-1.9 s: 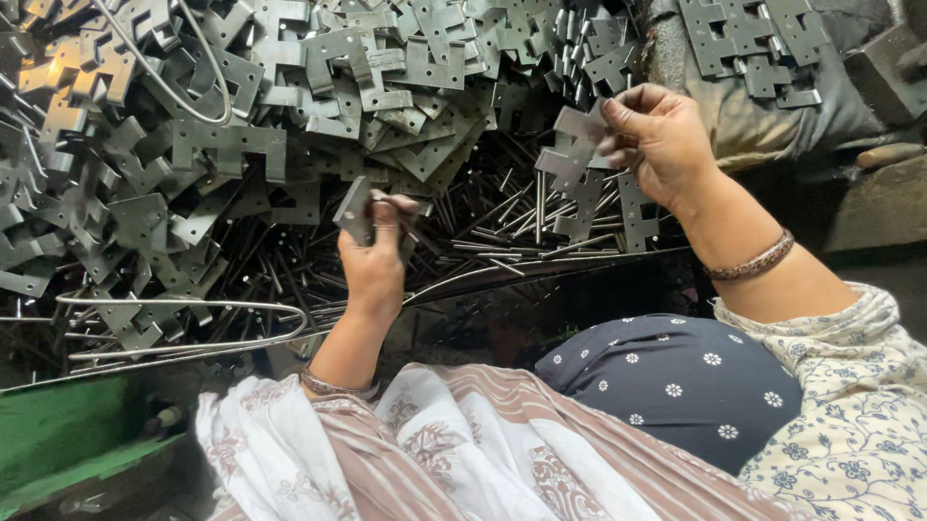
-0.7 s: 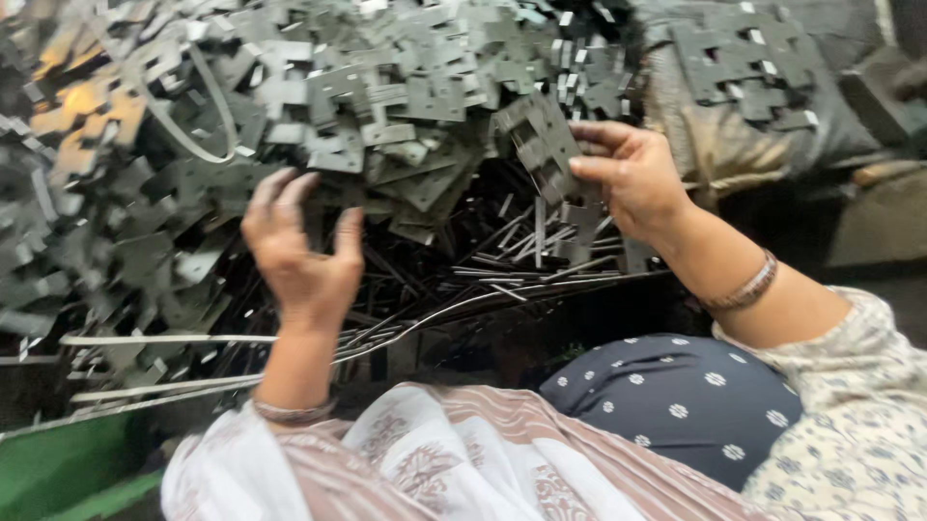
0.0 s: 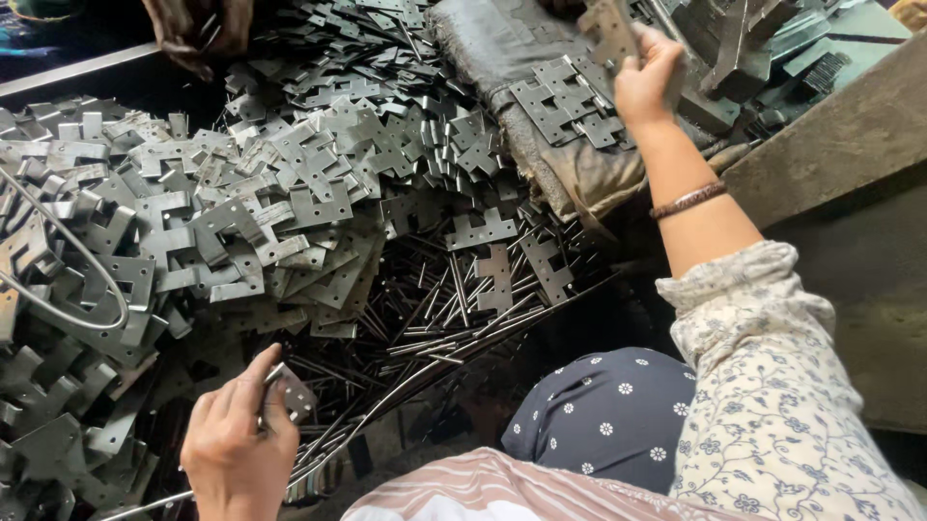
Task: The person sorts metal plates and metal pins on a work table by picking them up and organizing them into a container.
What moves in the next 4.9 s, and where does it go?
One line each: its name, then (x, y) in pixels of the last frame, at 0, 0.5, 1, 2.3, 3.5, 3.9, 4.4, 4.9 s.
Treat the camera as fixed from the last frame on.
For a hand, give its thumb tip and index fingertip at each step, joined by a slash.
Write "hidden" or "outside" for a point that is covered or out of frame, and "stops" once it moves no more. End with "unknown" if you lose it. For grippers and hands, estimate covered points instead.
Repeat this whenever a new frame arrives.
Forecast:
notched steel hinge plate: (608, 29) (600, 84) (600, 84) (600, 84) hidden hidden hidden hidden
notched steel hinge plate: (614, 35) (615, 77) (615, 77) (615, 77) hidden hidden hidden hidden
notched steel hinge plate: (290, 394) (279, 409) (156, 412) (294, 386) (468, 176) (507, 149) (585, 55) hidden
notched steel hinge plate: (481, 229) (481, 229) (481, 229) (436, 248) (479, 176) (516, 147) (590, 58) hidden
notched steel hinge plate: hidden hidden hidden hidden hidden (315, 319) (376, 357) (404, 360)
left hand: (275, 386)/(274, 352) (280, 411)/(278, 387) (185, 429)/(146, 397) (293, 351)/(293, 335) (301, 266)/(287, 249) (291, 323)/(299, 308) (380, 365)/(381, 345) (382, 377)/(387, 363)
right hand: (627, 59)/(622, 28) (647, 74)/(640, 60) (509, 223)/(492, 196) (460, 260)/(445, 214) (501, 187)/(486, 153) (527, 168)/(515, 128) (602, 93)/(598, 41) (531, 113)/(533, 98)

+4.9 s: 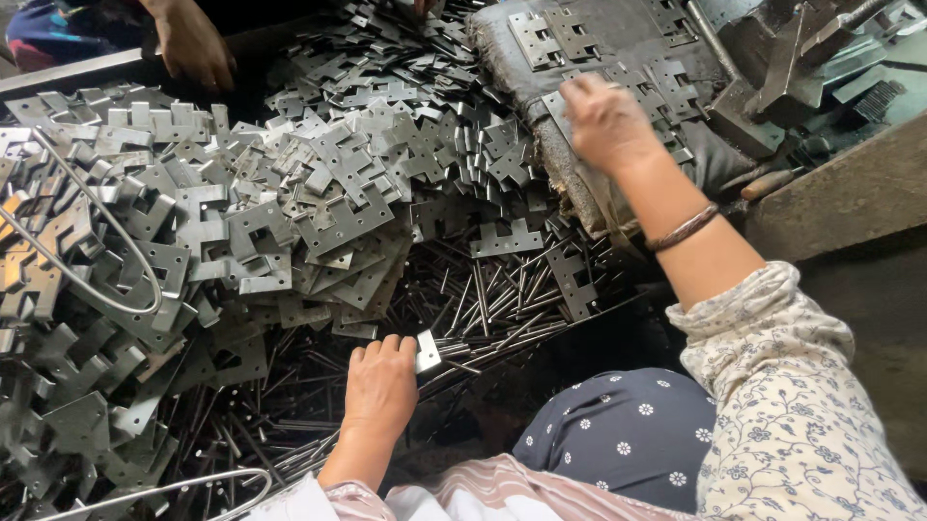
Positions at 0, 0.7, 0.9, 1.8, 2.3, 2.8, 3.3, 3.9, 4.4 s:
notched steel hinge plate: (424, 352) (369, 352) (343, 347) (326, 365) (386, 348) (401, 279) (487, 199) (605, 73) hidden
notched steel hinge plate: hidden hidden hidden (503, 249) (405, 300) (411, 279) (496, 199) (609, 78) hidden
thin steel pin: hidden hidden hidden (349, 364) (397, 341) hidden hidden hidden hidden
notched steel hinge plate: (348, 224) (348, 224) (348, 224) (348, 224) (348, 224) (348, 224) (381, 244) (419, 267) (383, 317)
notched steel hinge plate: (505, 240) (505, 240) (505, 240) (505, 240) (505, 240) (505, 240) (505, 240) (505, 240) (460, 264)
left hand: (402, 367)/(408, 353) (393, 349)/(384, 341) (348, 325)/(361, 326) (334, 342)/(338, 322) (373, 323)/(396, 299) (420, 282)/(413, 265) (352, 276)/(343, 224) (396, 302)/(399, 273) (394, 313)/(393, 295)
right hand: (566, 120)/(568, 105) (505, 211)/(500, 182) (513, 217)/(513, 210) (503, 214)/(494, 202) (472, 346)/(445, 336) (463, 306)/(432, 267) (523, 208)/(502, 181) (634, 113)/(623, 68) (474, 288)/(466, 250)

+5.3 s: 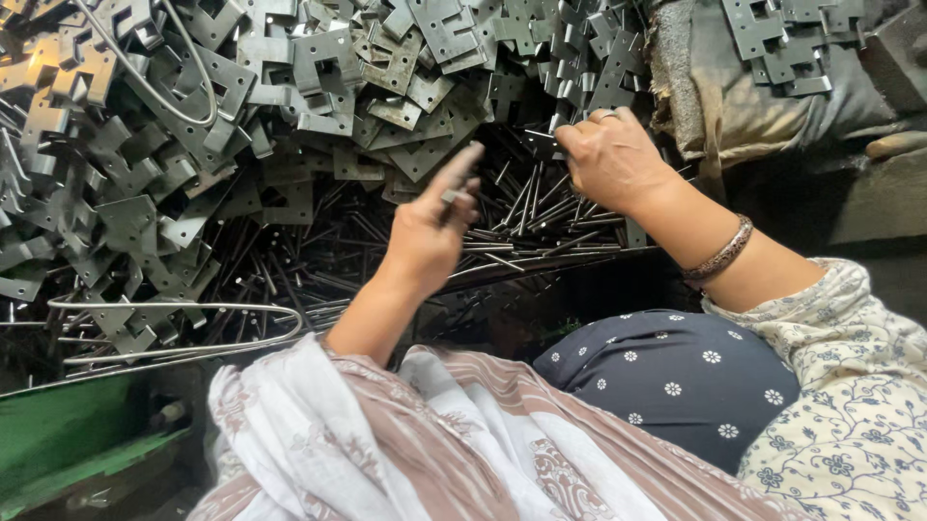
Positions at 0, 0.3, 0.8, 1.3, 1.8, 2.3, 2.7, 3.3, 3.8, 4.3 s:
notched steel hinge plate: (459, 181) (518, 219) (390, 203) (448, 193) outside outside hidden hidden hidden hidden
notched steel hinge plate: (545, 139) (559, 153) (578, 127) (463, 198) outside outside hidden hidden hidden hidden
notched steel hinge plate: hidden hidden hidden hidden hidden (423, 127) (420, 133) (417, 169) (502, 242) (440, 208)
notched steel hinge plate: hidden hidden (645, 46) (645, 46) (645, 46) (645, 46) (651, 15) (576, 132) (567, 162) (561, 138)
left hand: (470, 206)/(470, 154) (496, 222)/(496, 216) (373, 167)/(393, 163) (447, 181)/(461, 168) (438, 150)/(419, 95) (436, 164)/(424, 110) (423, 157)/(431, 132) (373, 191)/(360, 169) (494, 250)/(500, 232) (442, 175)/(461, 168)
right hand: (577, 158)/(570, 148) (586, 152)/(577, 144) (588, 130)/(587, 94) (501, 232)/(471, 169) (783, 8)/outside (636, 82)/(623, 41) (624, 103)/(627, 76) (606, 143)/(596, 122) (576, 168)/(569, 146) (586, 151)/(574, 131)

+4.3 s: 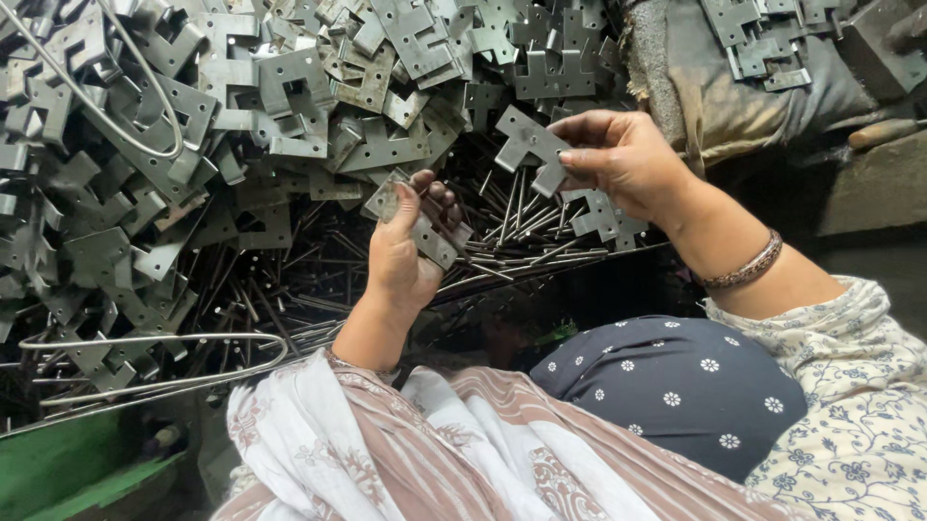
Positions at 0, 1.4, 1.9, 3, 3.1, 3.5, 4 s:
notched steel hinge plate: (417, 221) (698, 8) (698, 8) (698, 8) (698, 8) (698, 8) hidden
notched steel hinge plate: (532, 148) outside outside outside outside outside hidden
notched steel hinge plate: hidden (415, 160) (406, 204) (437, 221) (456, 228) (427, 232) (494, 230)
notched steel hinge plate: (603, 219) (603, 219) hidden (488, 182) (470, 207) (446, 224) (514, 245)
left hand: (415, 189)/(435, 181) (425, 184)/(411, 150) (391, 181)/(420, 151) (412, 190)/(436, 174) (403, 188)/(440, 180) (407, 198)/(446, 186) (493, 214)/(521, 200)
right hand: (560, 158)/(547, 137) (638, 60)/(651, 37) (572, 210)/(581, 146) (518, 203)/(518, 169) (496, 233)/(489, 195) (484, 277)/(454, 248) (538, 284)/(506, 232)

